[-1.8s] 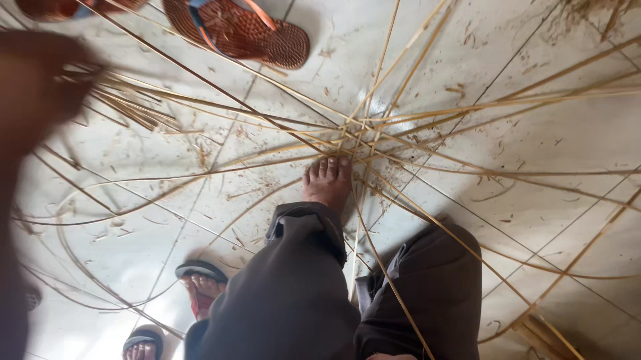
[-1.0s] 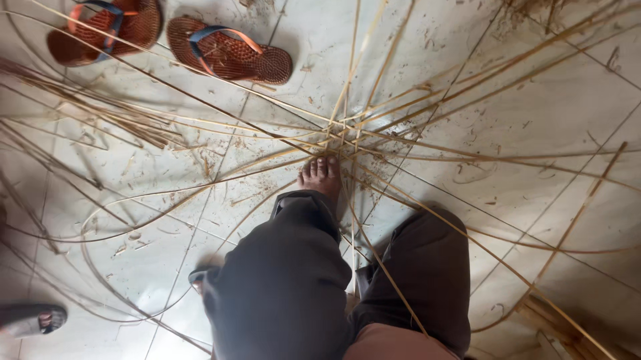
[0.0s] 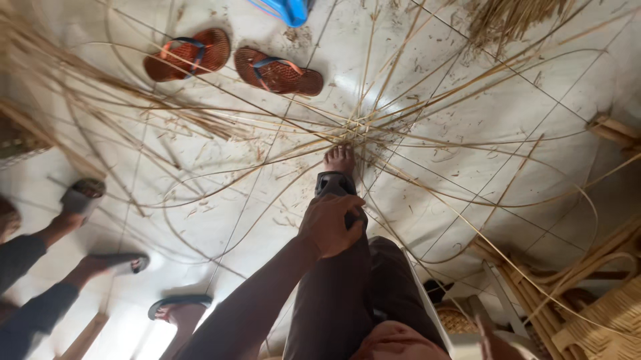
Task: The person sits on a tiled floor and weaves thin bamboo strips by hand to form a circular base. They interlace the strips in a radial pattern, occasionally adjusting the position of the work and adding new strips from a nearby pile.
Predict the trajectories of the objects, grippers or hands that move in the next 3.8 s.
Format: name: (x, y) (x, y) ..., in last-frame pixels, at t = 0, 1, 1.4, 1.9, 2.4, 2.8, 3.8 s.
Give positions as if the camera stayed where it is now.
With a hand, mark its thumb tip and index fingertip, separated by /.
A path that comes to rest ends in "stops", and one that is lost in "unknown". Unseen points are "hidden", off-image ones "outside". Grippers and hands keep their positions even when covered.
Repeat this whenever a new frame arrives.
left hand: (360, 223)/(364, 204) (373, 212)/(365, 193) (402, 233)/(376, 216) (478, 235)/(459, 213) (368, 192)/(358, 184) (375, 159)/(370, 150) (353, 133)/(342, 125)
right hand: (512, 354)/(488, 346) (441, 108)/(446, 109) outside unknown

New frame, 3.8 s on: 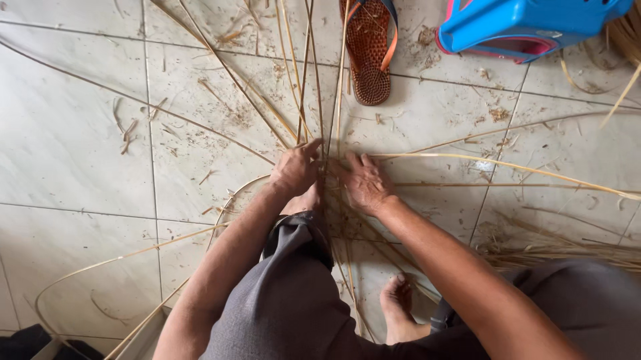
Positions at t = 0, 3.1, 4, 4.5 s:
radial woven bamboo base: (327, 165) (324, 178) stops

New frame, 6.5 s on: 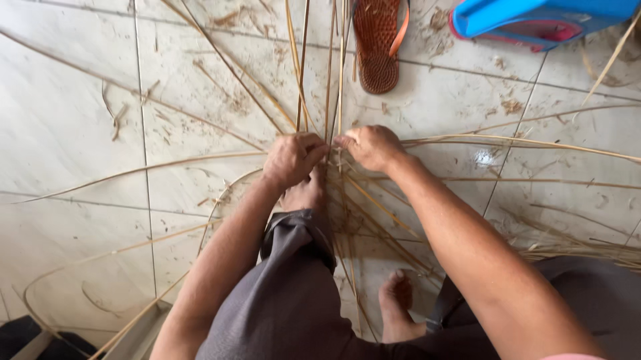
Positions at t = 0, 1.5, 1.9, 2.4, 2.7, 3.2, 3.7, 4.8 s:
long thin bamboo strip: (335, 146) (318, 144) (316, 135) (320, 153) (319, 153) (321, 161) (327, 147) (328, 140)
left hand: (329, 144)/(323, 144) (306, 143)/(303, 148) (305, 143)/(305, 132) (310, 165)/(311, 137) (309, 160)/(312, 134) (310, 164)/(315, 137) (316, 149)/(315, 149) (301, 143)/(300, 146)
right hand: (339, 132)/(352, 144) (352, 146)/(349, 128) (345, 172)/(337, 147) (338, 180)/(329, 149) (329, 180)/(319, 148) (333, 180)/(323, 168) (350, 141)/(339, 129) (355, 136)/(360, 142)

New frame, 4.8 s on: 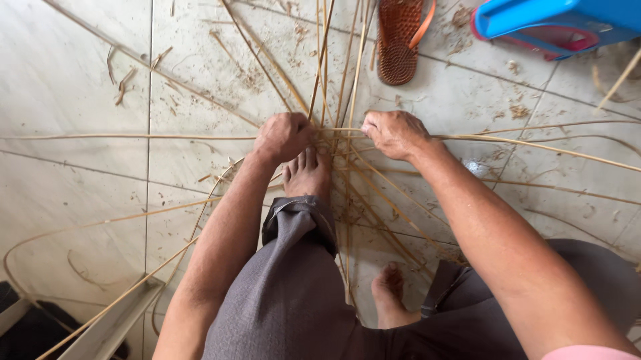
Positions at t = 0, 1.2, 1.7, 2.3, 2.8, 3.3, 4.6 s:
radial woven bamboo base: (333, 148) (328, 142) (326, 142) (320, 135) (319, 135) (322, 134) (326, 138)
long thin bamboo strip: (339, 129) (321, 123) (321, 111) (302, 114) (307, 117) (306, 115) (321, 104)
left hand: (312, 129)/(310, 133) (318, 126)/(317, 127) (315, 115)/(315, 118) (297, 119)/(301, 122) (302, 123)/(304, 128) (302, 119)/(306, 124) (315, 105)/(314, 109)
right hand: (367, 127)/(370, 133) outside (330, 142)/(325, 135) (319, 97)/(312, 90) (298, 96)/(299, 85) (296, 100)/(292, 94) (361, 91)/(351, 105)

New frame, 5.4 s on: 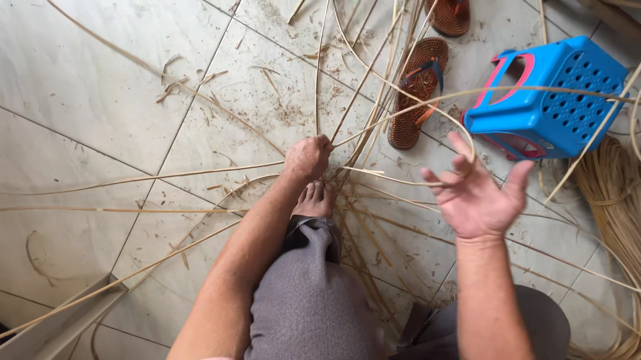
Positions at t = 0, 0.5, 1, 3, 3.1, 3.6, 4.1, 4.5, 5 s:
long thin bamboo strip: (335, 146) (336, 139) (335, 145) (335, 149) (332, 150) (336, 152) (336, 152) (330, 157) (331, 158)
left hand: (334, 144)/(330, 148) (332, 144)/(329, 147) (333, 142)/(328, 146) (329, 148)/(324, 150) (327, 149)/(320, 151) (320, 155)/(318, 156) (325, 156)/(320, 159) (324, 156)/(321, 158) (322, 156)/(316, 160)
right hand: (533, 171)/(456, 137) outside/(604, 215) (616, 246)/(573, 240) unknown

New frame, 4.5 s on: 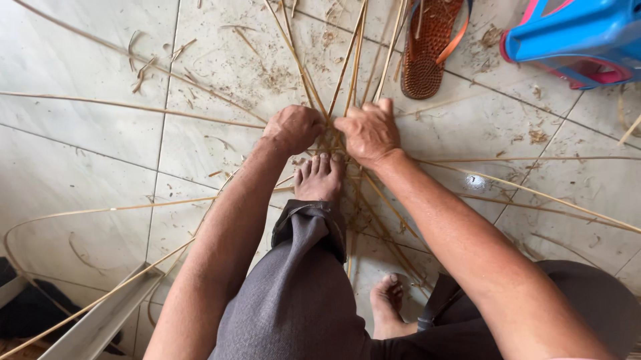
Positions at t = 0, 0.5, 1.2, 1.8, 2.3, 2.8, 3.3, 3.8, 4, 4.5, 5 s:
radial woven bamboo base: (335, 146) (335, 145) (337, 146) (337, 144) (337, 147) (350, 142) (354, 147) stops
long thin bamboo strip: (330, 125) (331, 128) (333, 128) (333, 130) (332, 134) (346, 125) (357, 132) (350, 134) (353, 132) (357, 133) (355, 124)
left hand: (323, 125)/(320, 127) (320, 126)/(315, 130) (325, 124)/(330, 124) (322, 130)/(320, 127) (317, 141)/(319, 143) (336, 132)/(333, 131) (342, 138)/(338, 127) (339, 143)/(350, 117) (340, 142)/(348, 120) (343, 142)/(344, 132) (343, 141)/(343, 129)
right hand: (353, 127)/(342, 129) (350, 128)/(340, 126) (350, 129)/(337, 130) (353, 132)/(338, 134) (355, 130)/(339, 134) (361, 139)/(352, 135) (377, 151)/(368, 132) (363, 135)/(354, 105) (367, 133)/(357, 111) (365, 129)/(361, 118) (393, 79)/(389, 68)

